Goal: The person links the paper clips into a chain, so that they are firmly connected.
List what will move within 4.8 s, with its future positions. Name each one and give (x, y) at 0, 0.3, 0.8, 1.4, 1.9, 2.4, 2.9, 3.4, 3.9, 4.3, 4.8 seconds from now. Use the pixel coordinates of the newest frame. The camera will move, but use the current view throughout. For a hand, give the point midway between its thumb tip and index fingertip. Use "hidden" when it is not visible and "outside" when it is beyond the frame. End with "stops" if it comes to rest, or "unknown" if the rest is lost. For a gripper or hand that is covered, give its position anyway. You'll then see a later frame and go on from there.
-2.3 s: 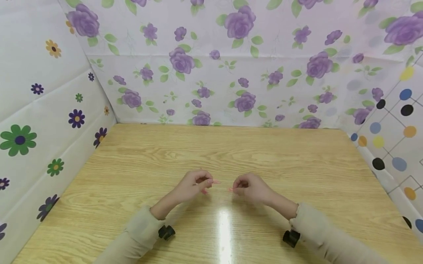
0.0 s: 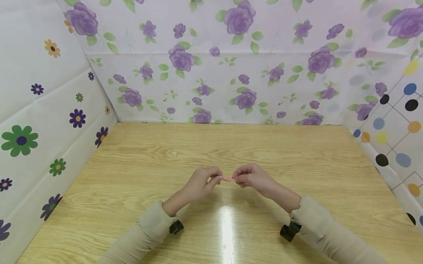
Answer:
pink paper clip chain: (223, 179) (223, 177) (211, 187) (213, 187) (213, 196) (202, 175) (203, 186) (202, 185) (215, 184) (224, 184) (229, 181)
single pink paper clip: (231, 180) (232, 175) (229, 174) (232, 175) (233, 178) (220, 197) (217, 207) (216, 206) (212, 181) hidden hidden
left hand: (220, 178) (220, 177) (218, 173) (217, 175) (228, 182) (216, 199) (210, 208) (208, 208) (207, 183) (217, 165) (226, 161)
right hand: (231, 178) (231, 174) (228, 173) (231, 175) (232, 176) (223, 172) (202, 165) (202, 167) (222, 157) (233, 157) (237, 159)

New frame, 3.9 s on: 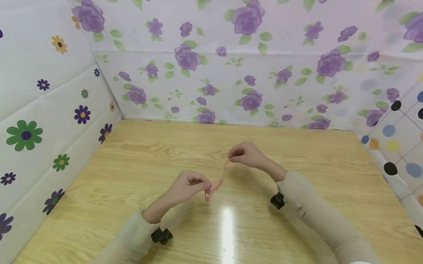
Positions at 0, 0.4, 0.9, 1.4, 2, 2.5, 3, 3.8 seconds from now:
pink paper clip chain: (217, 186) (227, 187) (232, 184) (233, 183) (233, 178) (234, 177) (236, 177) (238, 180)
left hand: (209, 185) (221, 167) (230, 164) (231, 165) (230, 163) (226, 164) (222, 166) (224, 170)
right hand: (225, 158) (237, 160) (241, 162) (242, 161) (237, 168) (240, 175) (247, 176) (247, 171)

